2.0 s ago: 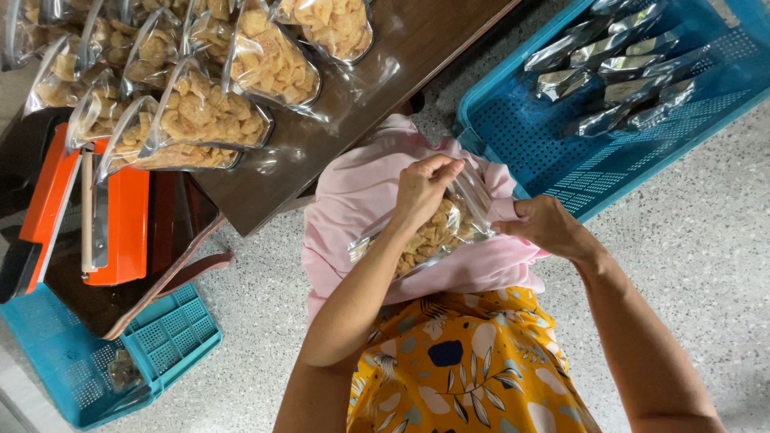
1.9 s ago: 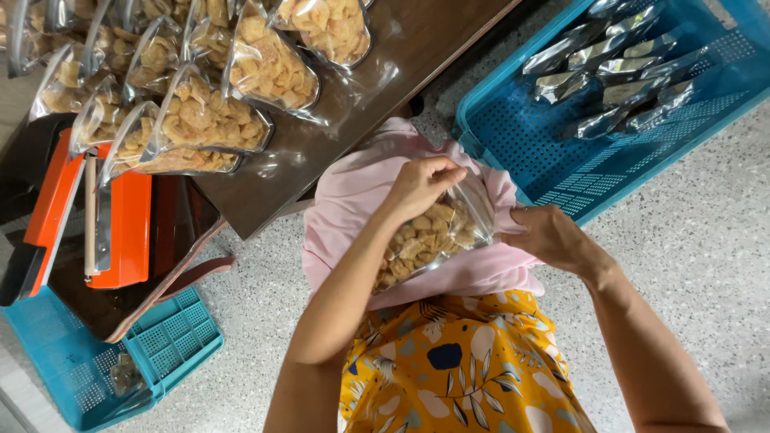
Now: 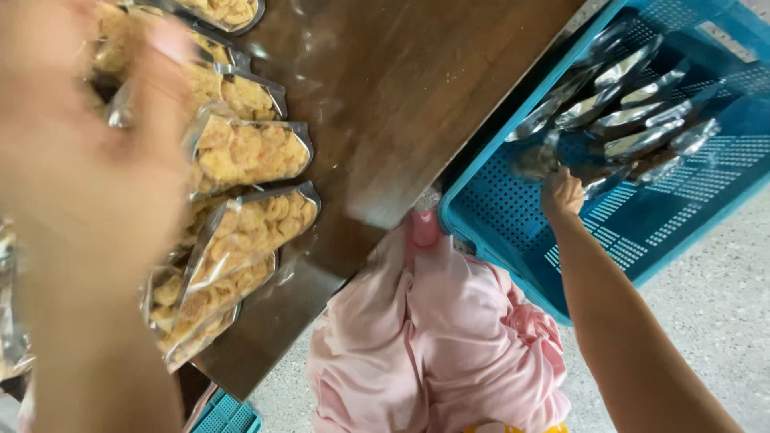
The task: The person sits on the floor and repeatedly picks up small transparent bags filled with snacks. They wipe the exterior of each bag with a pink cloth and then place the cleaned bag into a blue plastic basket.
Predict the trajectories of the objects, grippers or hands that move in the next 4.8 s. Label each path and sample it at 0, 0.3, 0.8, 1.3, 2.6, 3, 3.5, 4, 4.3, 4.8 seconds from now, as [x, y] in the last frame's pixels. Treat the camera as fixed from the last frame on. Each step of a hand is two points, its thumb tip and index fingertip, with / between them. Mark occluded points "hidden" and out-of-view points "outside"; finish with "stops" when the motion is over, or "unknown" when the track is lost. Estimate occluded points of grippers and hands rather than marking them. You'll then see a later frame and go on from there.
pink cloth: [433, 343] [433, 343] [433, 343] [453, 376] [435, 399] outside [430, 406] outside [416, 372] [437, 416]
clear foil-backed snack bag: [538, 160] [565, 268] outside outside outside outside outside outside outside outside
right hand: [545, 170]/[552, 168] [577, 254]/[575, 243] [538, 294]/[563, 270] [615, 286]/[614, 264] [432, 383]/[434, 358] outside/[525, 404] [505, 299]/[508, 292] outside [430, 378]/[432, 361] outside

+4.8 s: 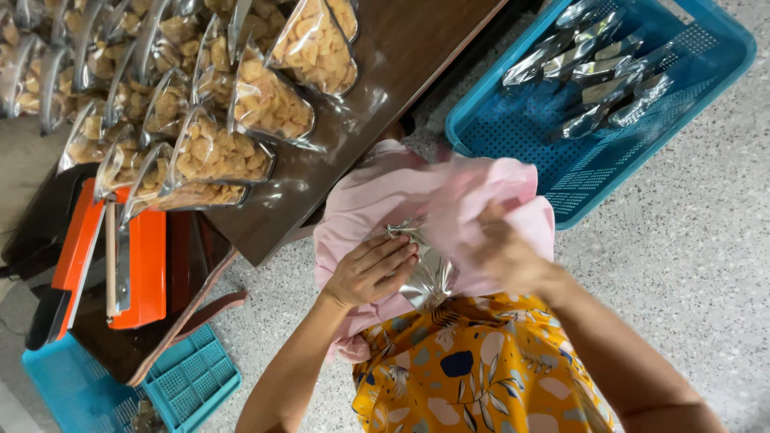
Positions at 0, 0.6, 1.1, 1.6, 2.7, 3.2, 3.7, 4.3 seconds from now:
pink cloth: [445, 216] [444, 204] [455, 262] [451, 262] [453, 261] [475, 254] [455, 260] [384, 213]
clear foil-backed snack bag: [423, 259] [435, 245] [430, 237] [433, 230] [444, 239] [451, 236] [446, 239] [447, 244]
left hand: [409, 264]/[410, 262] [414, 251]/[419, 254] [470, 177]/[470, 169] [451, 177]/[448, 170] [452, 183]/[453, 177] [491, 185]/[458, 167] [471, 197]/[459, 168] [458, 187]/[462, 179]
right hand: [468, 257]/[462, 242] [541, 159]/[515, 155] [494, 233]/[492, 221] [491, 219]/[497, 212] [476, 199]/[475, 195] [593, 205]/[568, 197] [490, 225]/[494, 209] [476, 199]/[489, 190]

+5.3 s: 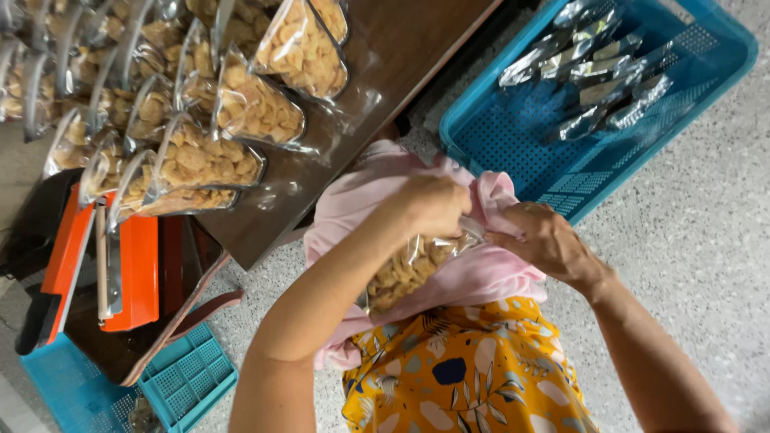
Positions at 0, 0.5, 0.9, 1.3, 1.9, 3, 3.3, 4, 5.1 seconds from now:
pink cloth: [457, 265] [423, 259] [423, 256] [423, 256] [423, 256] [476, 248] [467, 254] [471, 243] [471, 244]
clear foil-backed snack bag: [415, 262] outside outside outside outside hidden hidden hidden hidden
clear foil-backed snack bag: [531, 60] [531, 60] [531, 60] [518, 77] [520, 88] [420, 201] [426, 214] stops
left hand: [452, 222]/[456, 212] outside unknown
right hand: [500, 232]/[505, 221] [506, 236]/[506, 232] [531, 146]/[537, 138] [502, 85]/[509, 72] [538, 97]/[538, 88] [641, 188]/[613, 173] [659, 184]/[592, 198] [550, 265]/[527, 271] [507, 277]/[502, 262]

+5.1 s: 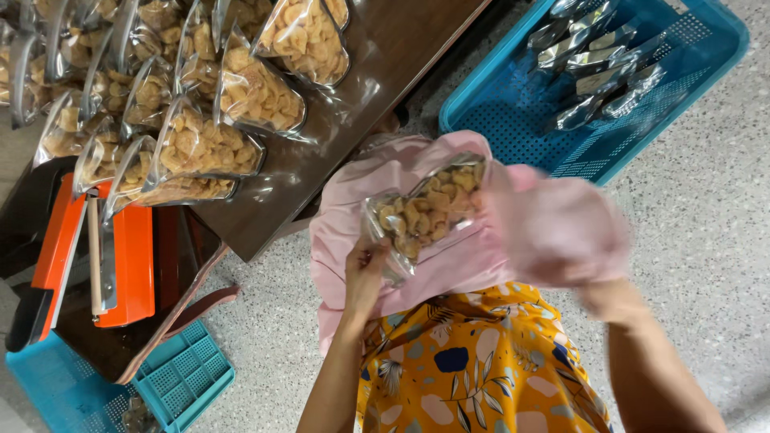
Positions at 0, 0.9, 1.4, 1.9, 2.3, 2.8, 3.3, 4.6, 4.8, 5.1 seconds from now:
pink cloth: [475, 241] [480, 230] [433, 205] [458, 219] [410, 196] [449, 225] [445, 262] [439, 267] [467, 259] [459, 264]
clear foil-backed snack bag: [427, 210] [442, 209] [413, 257] [413, 251] [425, 239] [421, 282] [432, 228] [438, 237] [446, 239] [446, 238]
left hand: [383, 247]/[387, 237] [392, 246]/[391, 244] [393, 269]/[397, 262] [399, 264]/[397, 262] [397, 266]/[398, 264] [419, 273]/[430, 261] [452, 180]/[455, 171] [455, 181]/[454, 177] [485, 186]/[462, 175] [491, 188]/[462, 172]
right hand: [514, 272]/[507, 258] [635, 177]/[608, 171] [423, 234]/[455, 213] [471, 264]/[475, 239] [455, 195]/[470, 189] [588, 177]/[553, 190] [499, 232]/[521, 237] [513, 241]/[526, 253] [578, 228]/[559, 226] [548, 221]/[537, 216]

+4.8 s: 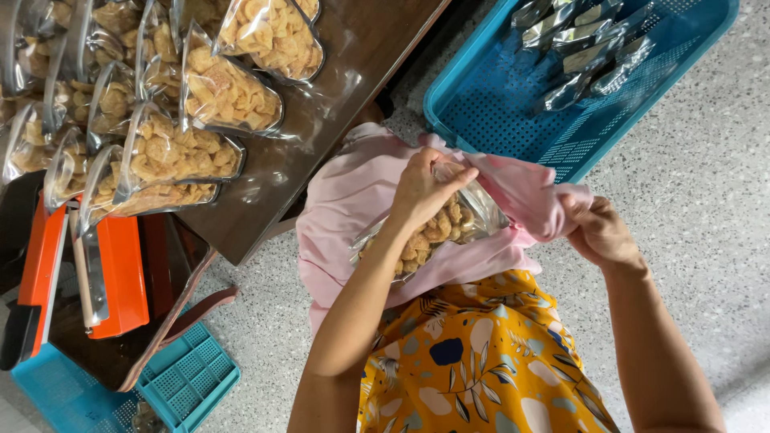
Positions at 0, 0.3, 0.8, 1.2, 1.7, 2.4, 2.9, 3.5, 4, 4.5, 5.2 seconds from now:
pink cloth: [457, 247] [450, 252] [445, 251] [365, 198] [364, 199] [353, 197] [439, 248] [414, 245] stops
clear foil-backed snack bag: [433, 229] [433, 228] [430, 229] [431, 231] [433, 234] [419, 230] [407, 238] outside outside outside outside
clear foil-backed snack bag: [563, 93] [563, 93] [563, 93] [563, 93] [563, 93] [563, 93] [563, 93] [563, 93] [574, 58] [577, 59] [465, 112]
left hand: [469, 172]/[445, 162] [475, 173]/[445, 159] [464, 183]/[445, 153] [455, 182]/[447, 159] [449, 177]/[449, 172] [441, 170]/[437, 173] [428, 174]/[426, 179] outside outside outside [360, 140]/[359, 152]
right hand: [565, 208]/[546, 207] [535, 203]/[524, 198] [489, 216]/[492, 198] [464, 190]/[468, 169] [461, 187]/[460, 176] [488, 230]/[500, 223] [489, 180]/[500, 176] [515, 194]/[518, 206] [542, 103]/[560, 84] [583, 118]/[578, 111] [522, 191]/[514, 199]

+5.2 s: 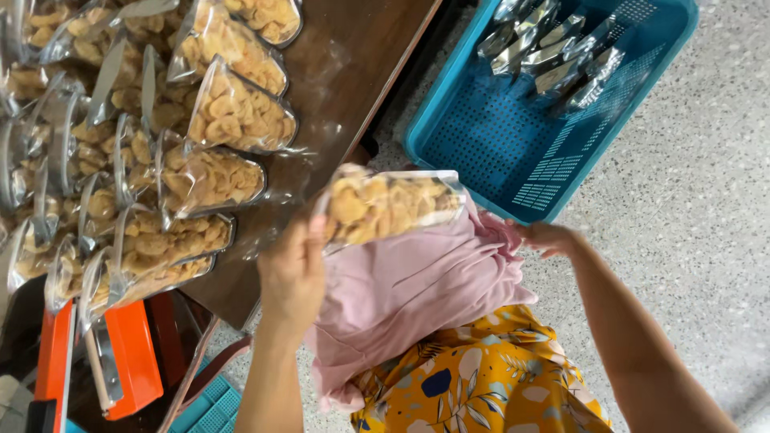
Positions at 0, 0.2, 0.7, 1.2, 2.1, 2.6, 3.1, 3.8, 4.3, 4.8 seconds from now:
pink cloth: [415, 283] [413, 288] [441, 269] [412, 234] [423, 240] [422, 284] [419, 242] [399, 223] [372, 228] [432, 298]
clear foil-backed snack bag: [391, 204] [358, 238] [368, 258] [334, 299] [333, 295] [376, 266] [342, 327] [347, 317] [343, 327] [373, 307]
left hand: [321, 220]/[325, 227] [281, 255]/[292, 253] [326, 279]/[334, 266] [373, 289]/[376, 279] [365, 283]/[369, 273] [366, 274]/[366, 263] [378, 302]/[374, 303] [373, 299]/[369, 300] [373, 304]/[370, 307] [429, 221]/[436, 204]
right hand: [502, 217]/[499, 224] [487, 209]/[478, 214] [600, 181]/[556, 180] [402, 298]/[437, 289] [418, 315]/[424, 308] [469, 180]/[453, 182] [434, 317]/[407, 290] [466, 232]/[446, 229] [445, 204]/[434, 200] [460, 269]/[455, 253]

